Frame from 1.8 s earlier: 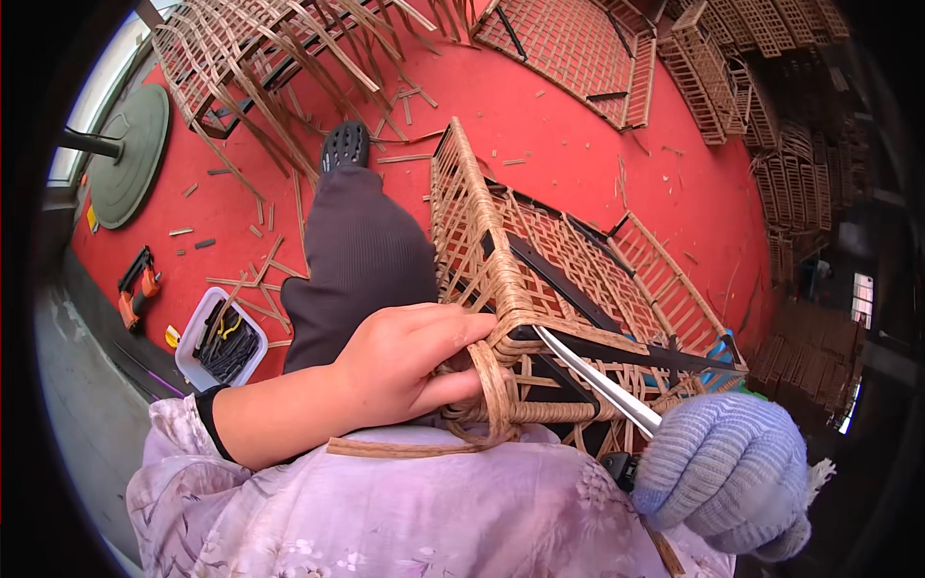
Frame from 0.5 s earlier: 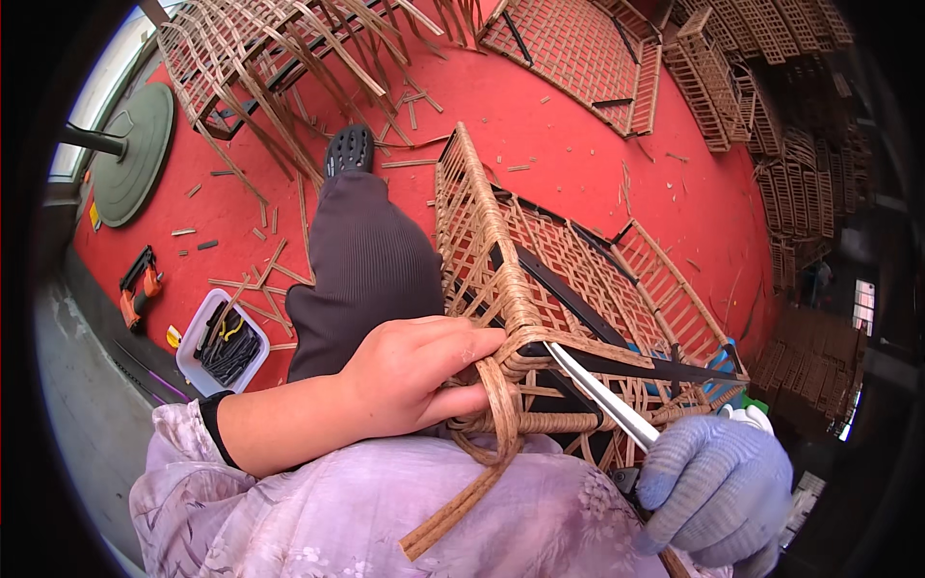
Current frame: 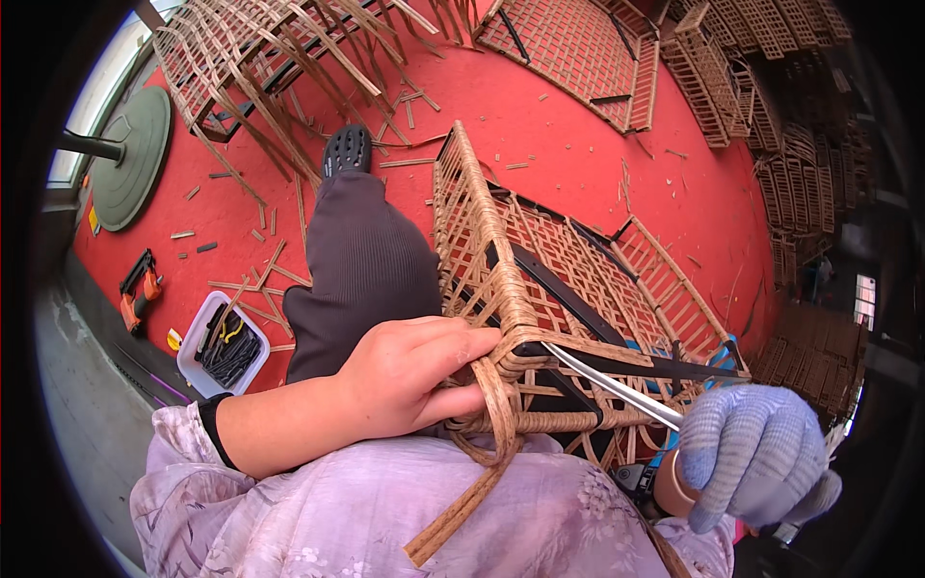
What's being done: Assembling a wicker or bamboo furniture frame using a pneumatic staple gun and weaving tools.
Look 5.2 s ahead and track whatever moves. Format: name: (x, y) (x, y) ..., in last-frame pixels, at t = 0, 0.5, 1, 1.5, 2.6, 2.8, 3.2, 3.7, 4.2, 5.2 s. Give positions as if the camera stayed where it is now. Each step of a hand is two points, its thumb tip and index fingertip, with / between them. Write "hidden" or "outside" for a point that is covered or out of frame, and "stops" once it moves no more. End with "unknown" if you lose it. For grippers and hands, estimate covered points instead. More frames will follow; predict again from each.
curved metal weaving tool: (622, 389) (621, 395) (620, 400) (613, 397) (622, 419) (736, 473) (648, 328) (653, 327) (645, 326) (632, 388)
partly woven wicker frame with black braces: (561, 302) (558, 301) (562, 299) (560, 297) (536, 289) (591, 303) (554, 295) stops
looped brown wicker strip: (502, 419) (497, 419) (506, 418) (514, 416) (489, 404) (551, 421) (515, 415) stops
left hand: (493, 398)/(495, 342) (492, 396)/(497, 340) (493, 400)/(497, 341) (492, 401)/(498, 341) (465, 388)/(468, 331) (528, 407)/(540, 349) (493, 402)/(499, 342) (490, 401)/(500, 341) (489, 397)/(497, 340) (494, 404)/(502, 340)

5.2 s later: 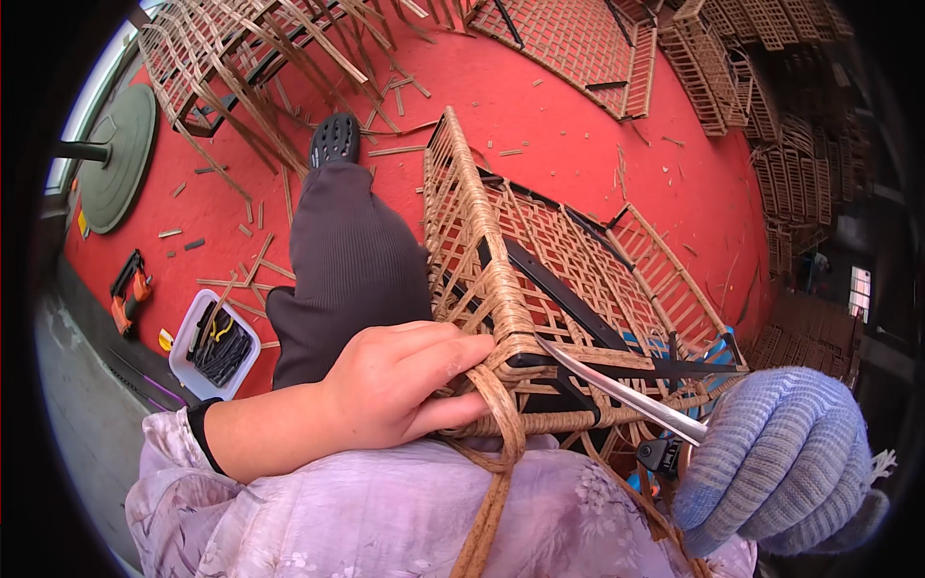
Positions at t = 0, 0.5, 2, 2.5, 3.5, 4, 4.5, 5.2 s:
curved metal weaving tool: (630, 396) (647, 363) (633, 356) (643, 302) (595, 401) (571, 425) (688, 478) (675, 447)
partly woven wicker frame with black braces: (551, 295) (550, 294) (548, 294) (546, 294) (547, 298) (551, 304) (609, 370) (647, 435)
looped brown wicker strip: (510, 422) (506, 418) (505, 419) (503, 417) (510, 416) (503, 418) (452, 430) (494, 498)
left hand: (484, 409)/(490, 344) (478, 400)/(487, 341) (478, 406)/(482, 345) (475, 403)/(482, 344) (479, 399)/(482, 344) (479, 396)/(488, 346) (444, 368)/(469, 340) (492, 439)/(543, 438)
right hand: (822, 499)/(792, 487) (905, 283)/(841, 416) (919, 275)/(838, 432) (858, 139)/(850, 284) unknown

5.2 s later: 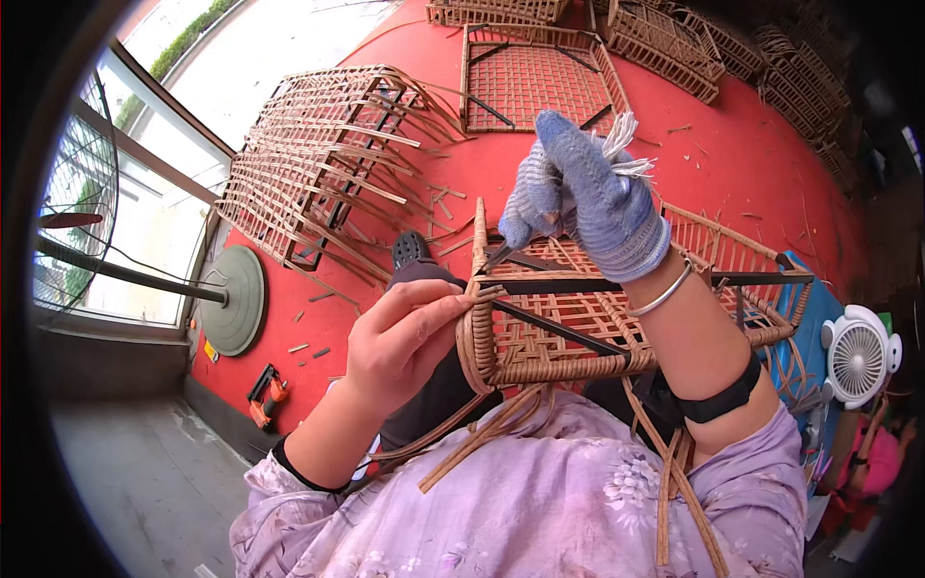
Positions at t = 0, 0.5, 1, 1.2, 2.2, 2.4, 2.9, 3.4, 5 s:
curved metal weaving tool: (499, 256) (503, 254) (505, 256) (508, 254) (539, 247) (544, 247) hidden hidden (543, 217)
partly woven wicker frame with black braces: (585, 308) (585, 307) (585, 308) (583, 308) (597, 311) (594, 313) (578, 293) (516, 270) (527, 272)
looped brown wicker strip: (467, 361) (468, 355) (463, 352) (460, 348) (470, 364) (470, 363) (493, 350) (515, 324) (532, 347)
left hand: (457, 319)/(464, 296) (459, 300)/(467, 278) (454, 297)/(467, 277) (457, 294)/(470, 275) (461, 303)/(483, 286) (462, 296)/(481, 280) (471, 300)/(471, 272) (492, 335)/(498, 310) (494, 343)/(497, 313)
right hand: (551, 112)/(551, 212) (564, 119)/(558, 217) (559, 123)/(549, 216) (560, 122)/(547, 215) (558, 122)/(541, 206) (573, 129)/(549, 206) (643, 187)/(660, 241) (525, 318)/(495, 282) (628, 35)/(564, 136)

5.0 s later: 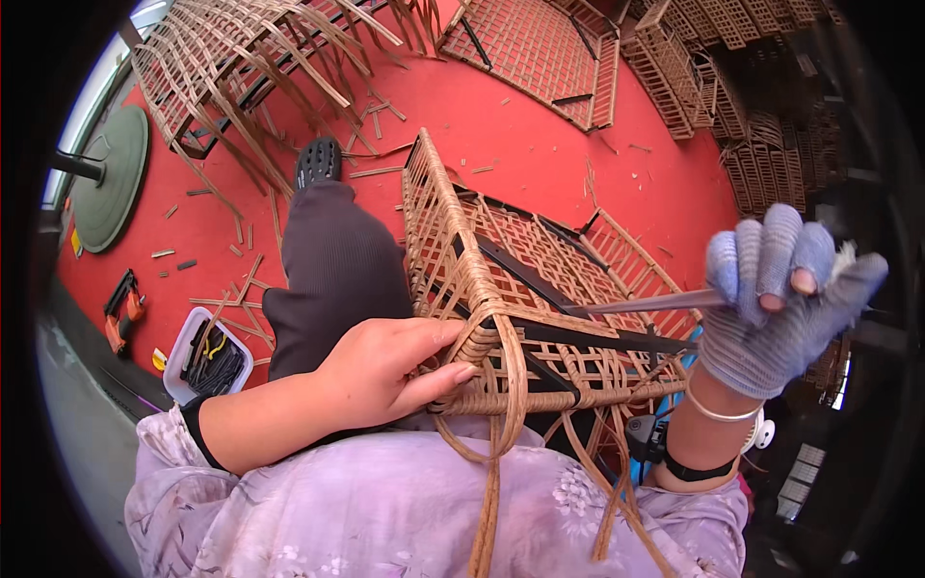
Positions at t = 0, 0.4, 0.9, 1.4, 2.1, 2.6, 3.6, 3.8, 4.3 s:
curved metal weaving tool: (658, 302) (614, 260) (577, 229) (621, 230) (595, 297) (592, 283) (542, 323) (550, 324) (586, 293)
left hand: (464, 378)/(473, 336) (465, 383)/(471, 335) (466, 385)/(471, 336) (466, 386)/(464, 340) (469, 383)/(469, 334) (475, 380)/(471, 340) (473, 376)/(456, 338) (474, 374)/(458, 339) (477, 378)/(456, 350)
right hand: (877, 263)/(795, 296) (795, 127)/(789, 237) (673, 40)/(714, 116) (718, 80)/(659, 128) (685, 321)/(660, 262) (660, 293)/(632, 249) (629, 377)/(588, 329) (632, 370)/(601, 325) (642, 306)/(624, 263)

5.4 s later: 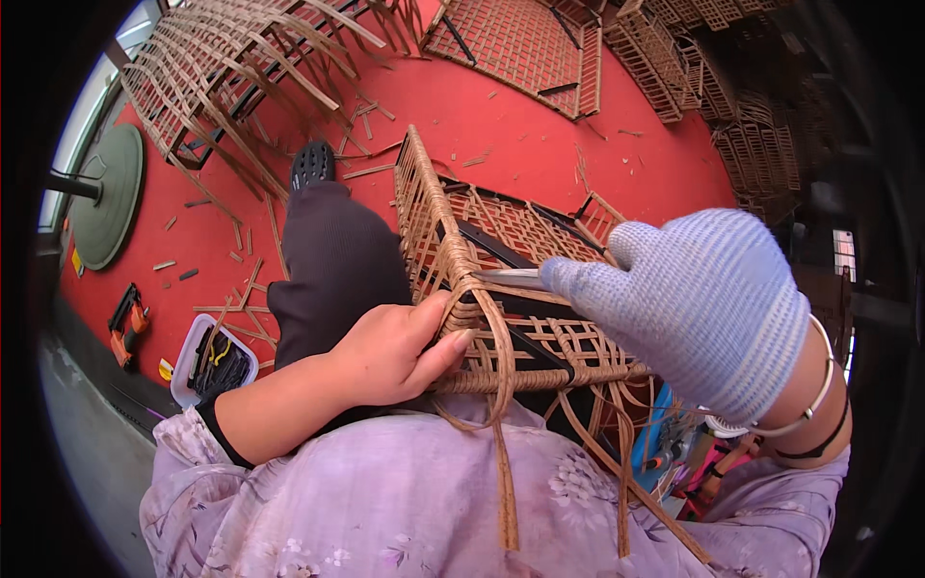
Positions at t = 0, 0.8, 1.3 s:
curved metal weaving tool: (520, 277) (661, 369) (671, 313)
partly woven wicker frame with black braces: (520, 296) (598, 312) (586, 328)
looped brown wicker strip: (506, 376) (422, 348) (468, 359)
left hand: (464, 346)/(447, 324) (441, 283)/(458, 289) (496, 304)/(477, 324)
right hand: (622, 303)/(595, 271) (684, 398)/(672, 364) (716, 316)/(703, 302)

